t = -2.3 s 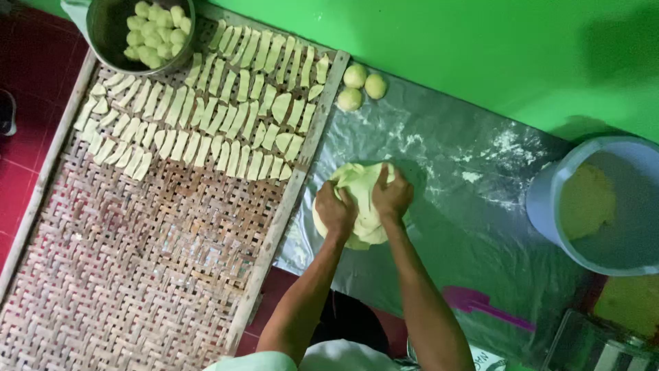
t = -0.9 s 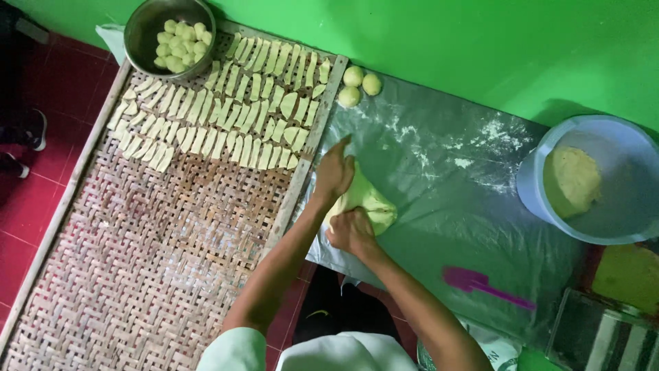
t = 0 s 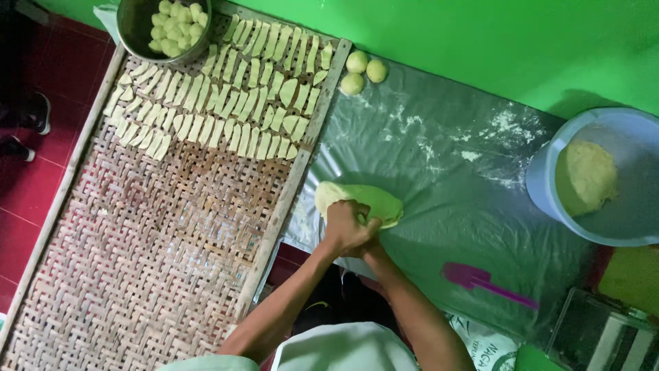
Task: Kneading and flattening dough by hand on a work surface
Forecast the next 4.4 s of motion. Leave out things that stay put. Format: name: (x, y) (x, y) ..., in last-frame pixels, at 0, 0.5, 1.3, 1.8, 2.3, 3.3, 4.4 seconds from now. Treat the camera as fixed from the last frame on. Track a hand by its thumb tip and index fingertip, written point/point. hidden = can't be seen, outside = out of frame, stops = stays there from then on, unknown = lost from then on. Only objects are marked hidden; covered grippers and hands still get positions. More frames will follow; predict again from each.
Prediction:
large lump of dough: (357, 204) (359, 201) (361, 202) (363, 208) (364, 212) (381, 196) (379, 189)
left hand: (374, 221)/(361, 226) (376, 208)/(370, 208) (388, 224)/(382, 211) (352, 177)/(333, 181) (358, 186)/(334, 187) (375, 168)/(361, 161) (357, 162)/(351, 166)
right hand: (326, 236)/(338, 233) (335, 235)/(343, 228) (383, 181)/(388, 167) (385, 184)/(392, 190) (386, 187)/(394, 196) (392, 164)/(395, 180) (416, 159)/(412, 167)

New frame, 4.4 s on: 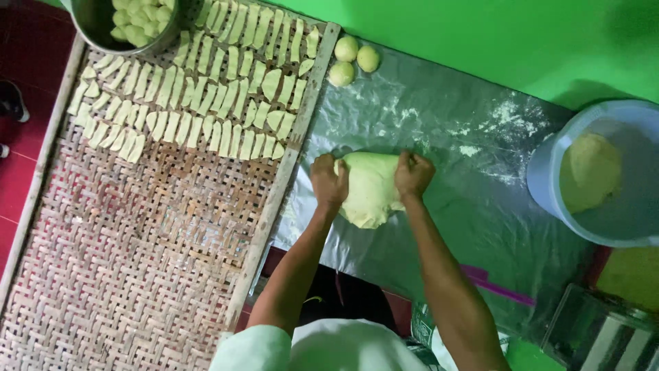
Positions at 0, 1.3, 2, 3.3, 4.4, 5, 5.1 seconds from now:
large lump of dough: (369, 188) (341, 165) (361, 173) (345, 172) (349, 167) (350, 176) (348, 178)
small dough ball: (368, 59) (368, 59) (368, 59) (368, 59) (369, 50) (373, 107) (368, 129)
left hand: (345, 161)/(339, 164) (321, 158)/(324, 144) (334, 167)/(330, 147) (354, 151)/(338, 154) (353, 160)/(346, 141) (357, 165)/(352, 145) (356, 165)/(352, 147)
right hand: (406, 154)/(401, 162) (313, 153)/(336, 136) (336, 152)/(333, 146) (378, 136)/(375, 152) (362, 66)/(369, 31) (376, 92)/(376, 91) (365, 115)/(358, 117)

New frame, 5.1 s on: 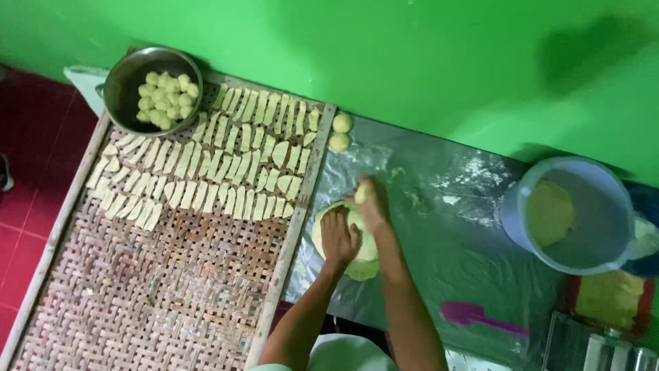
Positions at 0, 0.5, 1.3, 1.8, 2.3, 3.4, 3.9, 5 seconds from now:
large lump of dough: (348, 238) (362, 245) stops
small dough ball: (361, 193) (404, 249) (437, 312) (440, 307) (424, 273) (497, 314) (522, 353) (494, 320)
left hand: (354, 225)/(349, 209) (379, 224)/(384, 208) (434, 278)/(430, 291) (423, 269)/(414, 254) (421, 257)/(408, 228) (503, 299)/(486, 305) (514, 343)/(499, 337) (472, 291)/(450, 294)
right hand: (358, 181)/(351, 182) (416, 223)/(416, 230) (474, 299)/(475, 277) (464, 303)/(461, 279) (433, 257)/(435, 248) (492, 307)/(474, 299) (545, 340)/(513, 318) (483, 314)/(484, 322)

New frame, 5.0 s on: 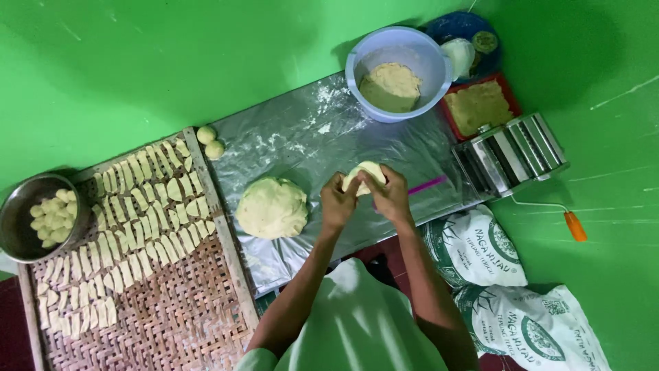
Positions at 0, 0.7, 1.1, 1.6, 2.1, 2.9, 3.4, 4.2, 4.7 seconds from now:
small dough ball: (364, 177) (371, 179) (370, 177) (364, 180) (364, 178) (370, 176) (368, 183) (379, 187) (379, 187)
left hand: (358, 176)/(351, 191) (384, 192)/(370, 184) (375, 191)/(367, 184) (357, 170)/(364, 175) (365, 171)/(366, 174) (356, 166)/(359, 192) (375, 191)/(359, 189) (376, 199)/(378, 193) (375, 186)/(374, 197)
right hand: (359, 179)/(366, 185) (381, 163)/(381, 184) (367, 169)/(368, 172) (369, 166)/(365, 172) (376, 162)/(368, 165) (383, 156)/(377, 185) (374, 176)/(374, 185) (394, 165)/(397, 190) (388, 167)/(395, 193)

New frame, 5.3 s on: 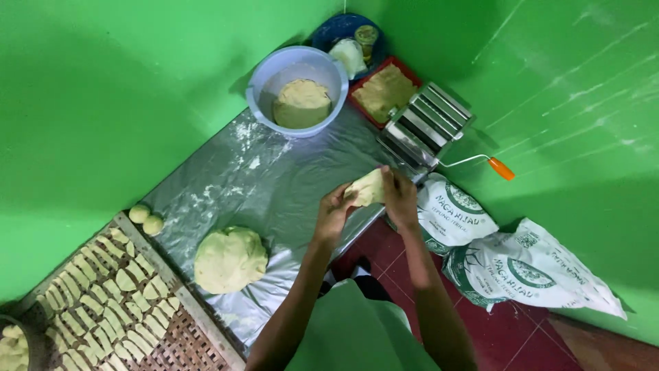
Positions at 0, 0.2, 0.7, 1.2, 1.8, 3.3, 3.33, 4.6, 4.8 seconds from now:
small dough ball: (367, 188) (381, 188) (392, 191) (399, 178) (381, 172) (356, 122) (357, 123) hidden hidden
left hand: (361, 194)/(360, 186) (384, 196)/(373, 192) (407, 193)/(383, 199) (409, 189)/(393, 179) (372, 171)/(371, 177) (361, 122)/(359, 130) (358, 120)/(360, 130) (346, 122)/(373, 127) (343, 127)/(371, 133)
right hand: (383, 165)/(381, 185) (404, 163)/(394, 188) (407, 185)/(400, 189) (407, 172)/(403, 168) (376, 175)/(381, 168) (356, 126)/(372, 111) (356, 126)/(374, 112) (352, 97)/(365, 80) (350, 99)/(366, 88)

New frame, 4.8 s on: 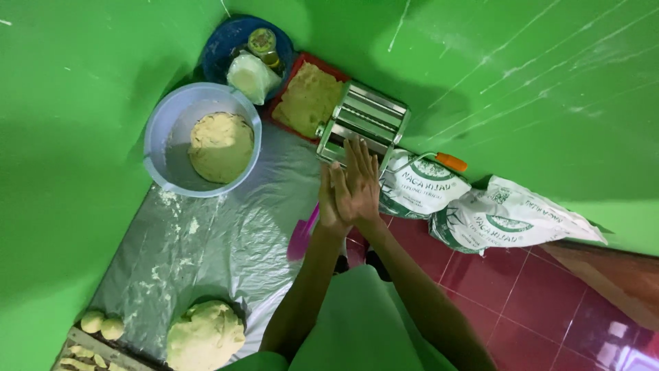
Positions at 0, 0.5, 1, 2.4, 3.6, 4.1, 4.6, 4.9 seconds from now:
small dough ball: hidden (372, 174) (347, 165) (342, 145) stops
pasta machine crank with orange handle: (451, 162) (451, 162) (451, 162) (451, 162) (429, 193) (414, 168) (393, 219) (401, 230)
left hand: (329, 175)/(360, 170) (374, 184)/(378, 179) (360, 174)/(357, 168) (343, 151)/(344, 138) (344, 150)/(340, 141) (341, 146)/(337, 136) (319, 171)/(319, 167) (307, 164)/(312, 157)
right hand: (331, 166)/(343, 141) (382, 157)/(364, 154) (358, 164)/(361, 156) (402, 158)/(414, 136) (409, 191)/(411, 189) (403, 159)/(406, 163) (380, 216)/(389, 221) (384, 229)/(388, 228)

